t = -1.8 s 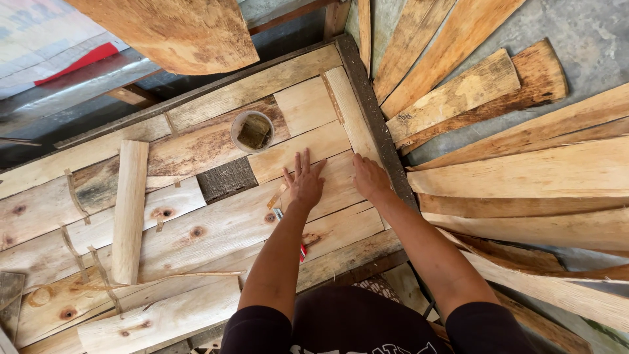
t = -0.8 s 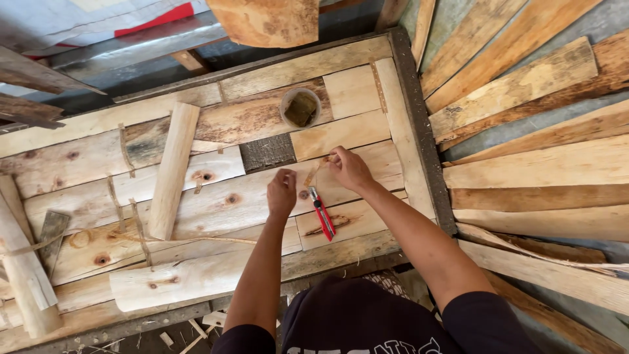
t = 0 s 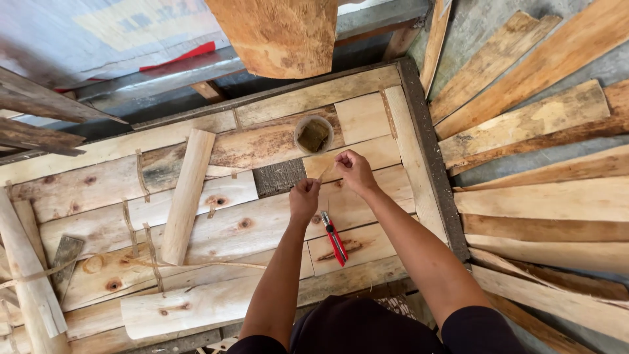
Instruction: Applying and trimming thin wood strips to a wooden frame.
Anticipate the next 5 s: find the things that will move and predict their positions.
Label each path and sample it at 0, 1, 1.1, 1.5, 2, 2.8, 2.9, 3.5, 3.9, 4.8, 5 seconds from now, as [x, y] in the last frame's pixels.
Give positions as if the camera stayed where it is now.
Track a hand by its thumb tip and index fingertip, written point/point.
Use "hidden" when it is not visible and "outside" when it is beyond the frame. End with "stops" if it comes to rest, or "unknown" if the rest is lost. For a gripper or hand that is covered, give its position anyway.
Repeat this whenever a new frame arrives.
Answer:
short brown paper tape strip: [325, 169] [310, 138] [310, 138] [311, 139] [312, 141] [311, 143] [311, 143] [301, 137] [330, 145] [390, 153] [402, 158]
left hand: [318, 179]/[318, 185] [305, 136]/[301, 137] [306, 136]/[300, 134] [302, 135]/[302, 137] [300, 140]/[299, 140] [303, 146]/[298, 150] [304, 147]/[298, 150] [297, 147]/[299, 154] [327, 160]/[330, 163] [376, 178]/[369, 169] [382, 169]/[377, 155]
right hand: [335, 163]/[336, 160] [312, 130]/[329, 120] [311, 131]/[328, 120] [308, 132]/[328, 120] [308, 132]/[328, 120] [308, 132]/[328, 123] [309, 132]/[328, 124] [317, 124]/[330, 120] [340, 138]/[338, 142] [393, 149]/[395, 147] [409, 149]/[418, 147]

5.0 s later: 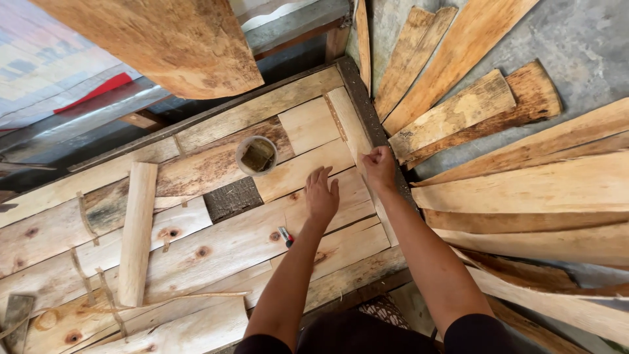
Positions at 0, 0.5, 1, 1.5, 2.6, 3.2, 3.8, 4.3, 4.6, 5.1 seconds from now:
short brown paper tape strip: [360, 163] [366, 160] [365, 158] [360, 153] [349, 149] [347, 142] stops
left hand: [336, 180]/[330, 167] [353, 172]/[340, 145] [348, 168]/[339, 145] [345, 167]/[340, 145] [344, 165]/[341, 143] [345, 165]/[343, 141] [344, 164]/[344, 138] stops
right hand: [362, 155]/[371, 152] [364, 155]/[373, 153] [363, 153]/[372, 151] [357, 151]/[363, 147] [349, 144]/[359, 140] [349, 143]/[358, 138] [348, 144]/[357, 137] [347, 144]/[357, 137] [348, 145]/[357, 140] [353, 147]/[363, 145]

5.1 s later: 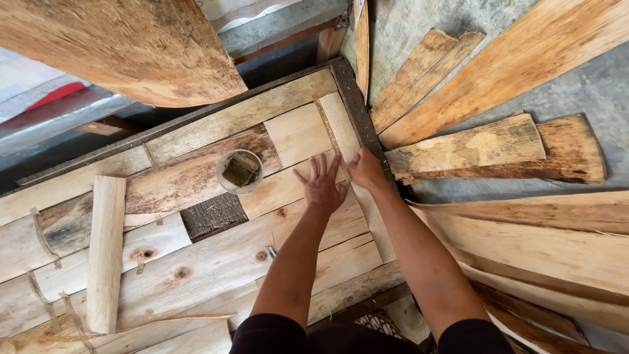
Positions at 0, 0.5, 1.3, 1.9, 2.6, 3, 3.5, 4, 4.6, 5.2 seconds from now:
right hand: [347, 163]/[358, 160] [340, 161]/[354, 159] [343, 164]/[355, 160] [350, 186]/[351, 176] [352, 185]/[351, 176] [352, 185]/[352, 178] [352, 187]/[352, 181] [354, 191]/[352, 184] [342, 158]/[352, 159] [335, 154]/[352, 159]

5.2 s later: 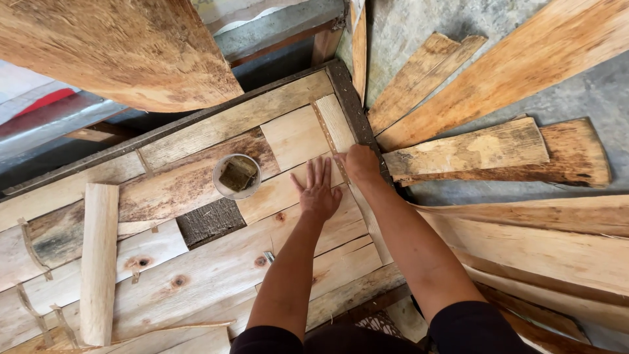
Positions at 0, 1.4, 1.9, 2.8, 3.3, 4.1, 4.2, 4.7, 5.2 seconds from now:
left hand: [338, 188]/[328, 159] [344, 189]/[331, 161] [346, 193]/[332, 162] [345, 192]/[346, 164] [343, 193]/[350, 175] [344, 193]/[345, 172] [344, 193]/[340, 168] [344, 194]/[334, 166] [343, 195]/[333, 167]
right hand: [332, 157]/[350, 161] [353, 204]/[363, 200] [353, 203]/[363, 200] [353, 188]/[361, 188] [352, 187]/[359, 187] [347, 179]/[358, 179] [345, 181]/[358, 180] [338, 166]/[356, 167] [332, 159]/[357, 162]

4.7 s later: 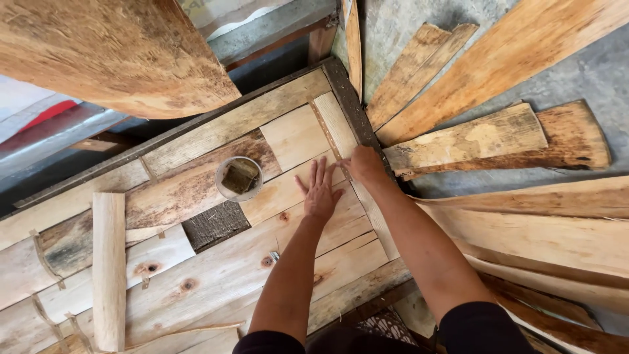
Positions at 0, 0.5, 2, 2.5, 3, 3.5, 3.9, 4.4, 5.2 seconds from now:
long brown paper tape strip: [106, 352] [106, 352] [106, 352] [106, 352] [106, 352] [106, 353] [132, 351] [139, 347] outside
left hand: [344, 192]/[333, 163] [343, 192]/[332, 165] [334, 213]/[331, 201] [319, 252]/[316, 239] [252, 322]/[255, 312] [244, 327]/[243, 325] [260, 300]/[255, 299] [257, 289]/[253, 288] [258, 271]/[257, 270]
right hand: [337, 164]/[355, 164] [330, 157]/[355, 159] [352, 187]/[348, 180] [326, 222]/[331, 220] [279, 279]/[277, 271] [276, 294]/[276, 286] [261, 293]/[263, 291] [288, 251]/[287, 248] [274, 260]/[272, 256]

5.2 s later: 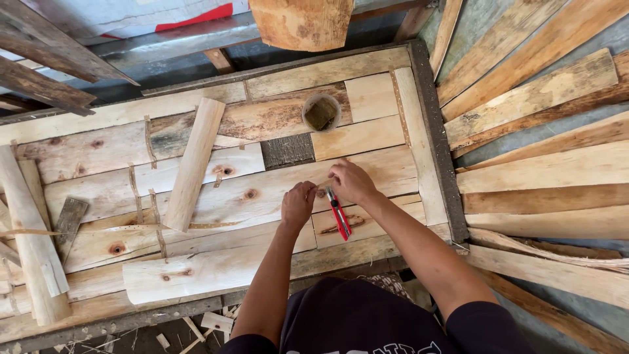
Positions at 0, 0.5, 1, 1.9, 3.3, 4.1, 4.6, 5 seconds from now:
long brown paper tape strip: [167, 226] [143, 225] [142, 225] [135, 223] stops
short brown paper tape strip: hidden hidden hidden [330, 157] [320, 104] [317, 102] [312, 111] [311, 127]
left hand: [315, 188]/[314, 188] [316, 182]/[315, 182] [314, 183]/[314, 181] [313, 171]/[304, 156] [313, 127]/[317, 142] [312, 124]/[317, 140] [313, 130]/[318, 147] [307, 147]/[314, 162]
right hand: [334, 179]/[332, 177] [325, 180]/[325, 175] [320, 181]/[325, 177] [332, 148]/[326, 148] [323, 107]/[333, 98] [307, 119]/[340, 90] [308, 116]/[338, 90] [310, 117]/[334, 97]

